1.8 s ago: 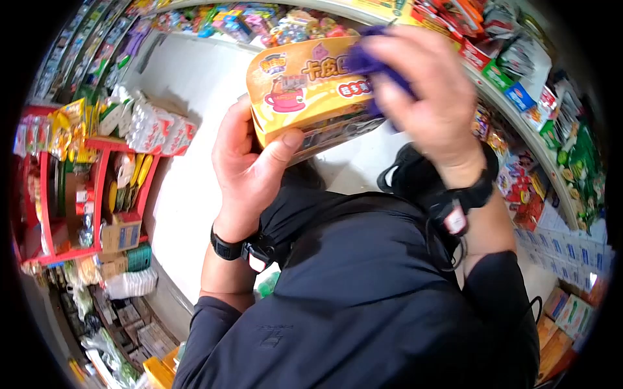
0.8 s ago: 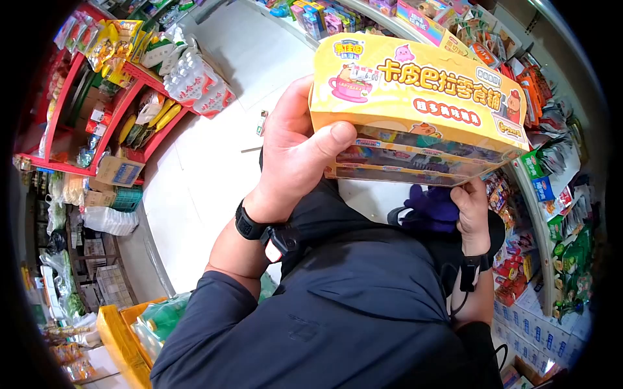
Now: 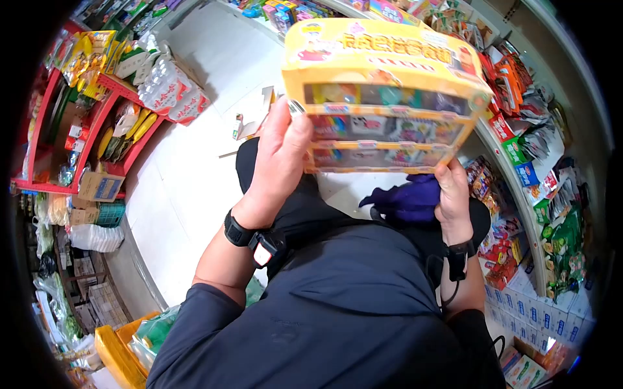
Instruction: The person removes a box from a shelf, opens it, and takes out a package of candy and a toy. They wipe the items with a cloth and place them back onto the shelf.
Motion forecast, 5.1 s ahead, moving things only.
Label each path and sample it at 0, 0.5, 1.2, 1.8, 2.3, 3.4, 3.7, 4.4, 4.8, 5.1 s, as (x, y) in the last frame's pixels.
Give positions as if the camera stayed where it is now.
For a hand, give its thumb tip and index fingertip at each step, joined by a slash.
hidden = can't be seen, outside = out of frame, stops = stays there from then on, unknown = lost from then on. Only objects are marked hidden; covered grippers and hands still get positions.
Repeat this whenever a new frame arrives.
yellow capybara snack box: (385, 97) (251, 91) (232, 116) (216, 91) (210, 94) (226, 113) (222, 115) (227, 113) stops
purple cloth: (404, 199) (410, 197) (406, 172) (395, 197) (393, 204) (396, 205) stops
left hand: (309, 115)/(315, 83) (283, 91)/(315, 89) (284, 73)/(335, 70) (257, 86)/(329, 80) (252, 98)/(333, 89) (259, 103)/(343, 92) (256, 102)/(345, 89) (272, 95)/(349, 94) (262, 101)/(344, 95) (260, 101)/(346, 94)
right hand: (445, 167)/(432, 145) (449, 157)/(435, 148) (409, 181)/(411, 151) (406, 178)/(391, 180) (407, 180)/(391, 181) stops

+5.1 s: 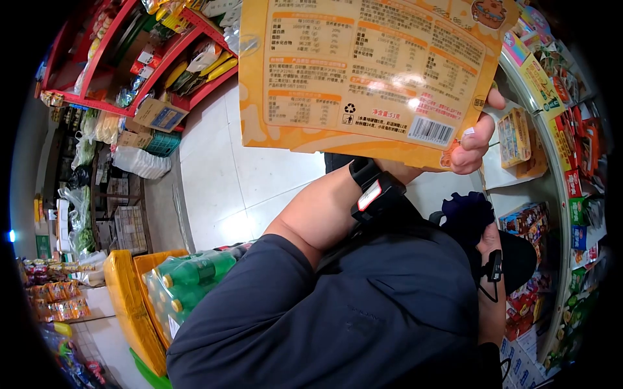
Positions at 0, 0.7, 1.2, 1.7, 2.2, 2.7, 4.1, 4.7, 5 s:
yellow capybara snack box: (372, 70) (353, 70) (450, 158) (447, 142) (434, 174) (427, 191) hidden hidden hidden
yellow capybara snack box: (515, 138) (515, 138) (515, 138) (515, 138) (514, 134) (519, 142) (473, 106) (512, 142) (499, 152)
purple cloth: (467, 217) (468, 216) (452, 194) (430, 167) (427, 146) (425, 131) (449, 175) (522, 187) (549, 193)
left hand: (417, 69)/(496, 99) (427, 76)/(495, 100) (442, 128)/(461, 141) (428, 102)/(442, 113) (440, 134)/(431, 135) (445, 149)/(432, 147) (427, 90)/(447, 96) (475, 130)/(486, 132) (461, 158)/(465, 143)
right hand: (486, 203)/(472, 195) (489, 201)/(473, 197) (509, 178)/(491, 154) (473, 179)/(472, 170) (514, 154)/(520, 153) (525, 162)/(526, 162) (473, 164)/(461, 154) (497, 168)/(490, 144) (566, 204)/(561, 171)

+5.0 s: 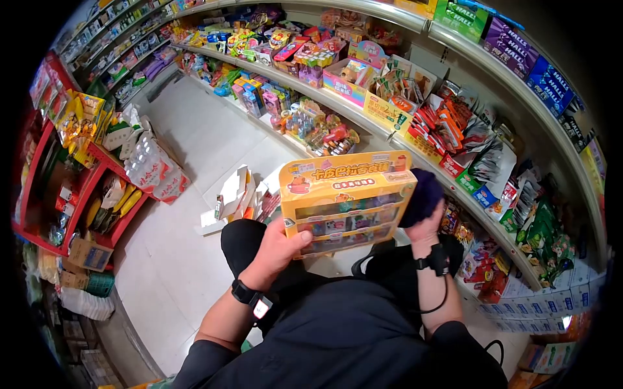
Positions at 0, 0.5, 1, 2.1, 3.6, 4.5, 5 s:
yellow capybara snack box: (348, 204) (350, 198) (328, 199) (349, 182) (283, 163) (249, 172) (157, 200)
purple cloth: (421, 196) (402, 220) (373, 201) (332, 228) (285, 196) hidden hidden
yellow and white cardboard display carton: (392, 188) (392, 188) (392, 188) (392, 188) (396, 192) (430, 204) (327, 154)
left hand: (310, 232)/(316, 215) (325, 231)/(322, 203) (311, 230)/(305, 206) (327, 220)/(324, 203) (258, 163)/(264, 164) (225, 179)/(233, 173) (136, 229)/(143, 215)
right hand: (443, 192)/(423, 173) (393, 231)/(398, 191) (390, 203)/(382, 188) (329, 251)/(326, 240) (395, 206)/(396, 210) (441, 229)/(433, 231) (300, 178)/(294, 173)

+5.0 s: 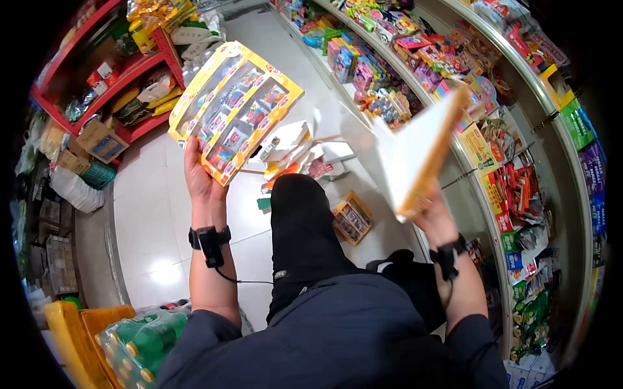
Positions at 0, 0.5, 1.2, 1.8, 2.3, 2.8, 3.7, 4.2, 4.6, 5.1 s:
yellow capybara snack box: (235, 112) (215, 102) (460, 214) (446, 195) (438, 207) (441, 201) (440, 203) (431, 207) (434, 209) (451, 199)
yellow and white cardboard display carton: (407, 152) (290, 138) stops
left hand: (193, 133)/(206, 120) (169, 159)/(200, 119) (436, 194)/(435, 196) (423, 194)/(420, 200) (404, 204)/(388, 205) (405, 208)/(394, 205) (423, 200)/(418, 209) (420, 204)/(413, 211) (416, 206)/(406, 214) (407, 211)/(395, 208)
right hand: (415, 170)/(403, 159) (363, 202)/(356, 202) (430, 263)/(425, 261) (453, 225)/(447, 224) (451, 230)/(447, 231) (460, 226)/(457, 227) (458, 251)/(446, 249) (449, 248)/(442, 248) (453, 246)/(445, 246) (468, 222)/(465, 222)

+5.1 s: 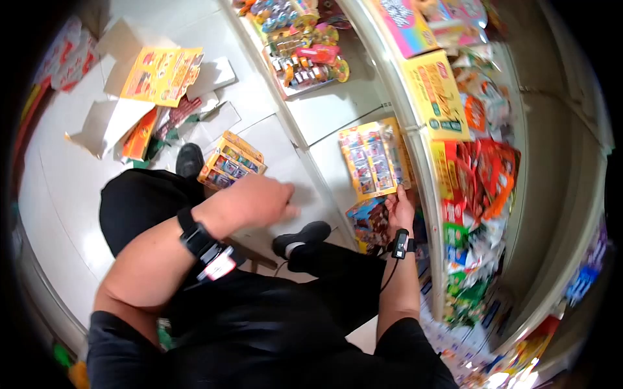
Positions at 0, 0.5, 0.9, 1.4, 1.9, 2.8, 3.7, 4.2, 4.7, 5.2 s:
yellow capybara snack box: (233, 162) (233, 162) (233, 162) (233, 162) (233, 162) (326, 127) (330, 167) (358, 233) (408, 279) (426, 356)
yellow capybara snack box: (375, 159) (395, 126) (396, 123) (390, 118) (385, 113) (385, 113) (385, 113) hidden hidden hidden
purple cloth: (269, 200) (268, 186) (272, 166) (267, 165) (247, 175) (264, 170) (238, 136) (311, 195) (411, 276) (478, 331)
left hand: (298, 199)/(280, 189) (310, 215)/(294, 208) (305, 191)/(292, 181) (301, 189)/(288, 183) (289, 197)/(274, 191) (304, 202)/(289, 190) (282, 162)/(255, 148) (286, 188)/(301, 157) (314, 292)/(340, 230) (366, 362)/(385, 323)
right hand: (398, 180)/(394, 179) (414, 147)/(414, 149) (417, 144)/(417, 145) (396, 138)/(394, 141) (280, 168)/(277, 169) (346, 147)/(348, 142) (372, 183)/(374, 169) (410, 229)/(393, 208) (389, 252)/(383, 229) (485, 333)/(510, 306)

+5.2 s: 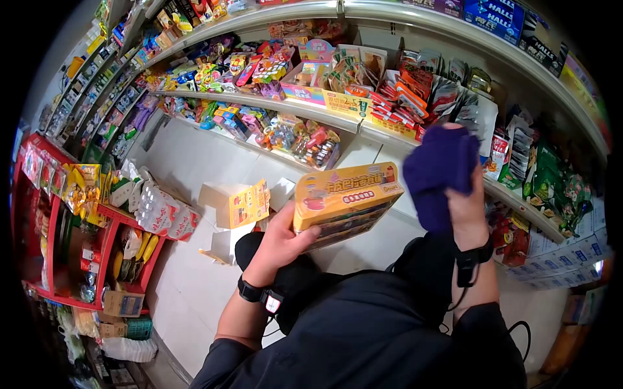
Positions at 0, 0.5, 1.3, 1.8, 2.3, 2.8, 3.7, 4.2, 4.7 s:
yellow capybara snack box: (346, 202) (327, 214) (342, 220) (374, 173) (408, 142) (409, 142) (381, 139) stops
purple cloth: (440, 175) (362, 210) (323, 183) (309, 175) (325, 205) (326, 207) (320, 221) stops
tray of colorful toy candies: (317, 145) (317, 145) (317, 145) (317, 145) (317, 145) (317, 145) (317, 145) (316, 148) (341, 152)
left hand: (318, 225)/(314, 198) (311, 238)/(308, 216) (310, 213)/(315, 200) (312, 176)/(311, 183) (338, 207)/(335, 209) (334, 211)/(335, 212) (337, 220)/(337, 221) (331, 218)/(332, 220) (337, 220)/(335, 220)
right hand: (443, 170)/(450, 132) (375, 196)/(368, 184) (396, 183)/(372, 190) (402, 170)/(401, 167) (431, 146)/(433, 145) (430, 147)/(433, 142) (328, 159)/(335, 159) (330, 160)/(332, 161) (362, 165)/(360, 164)

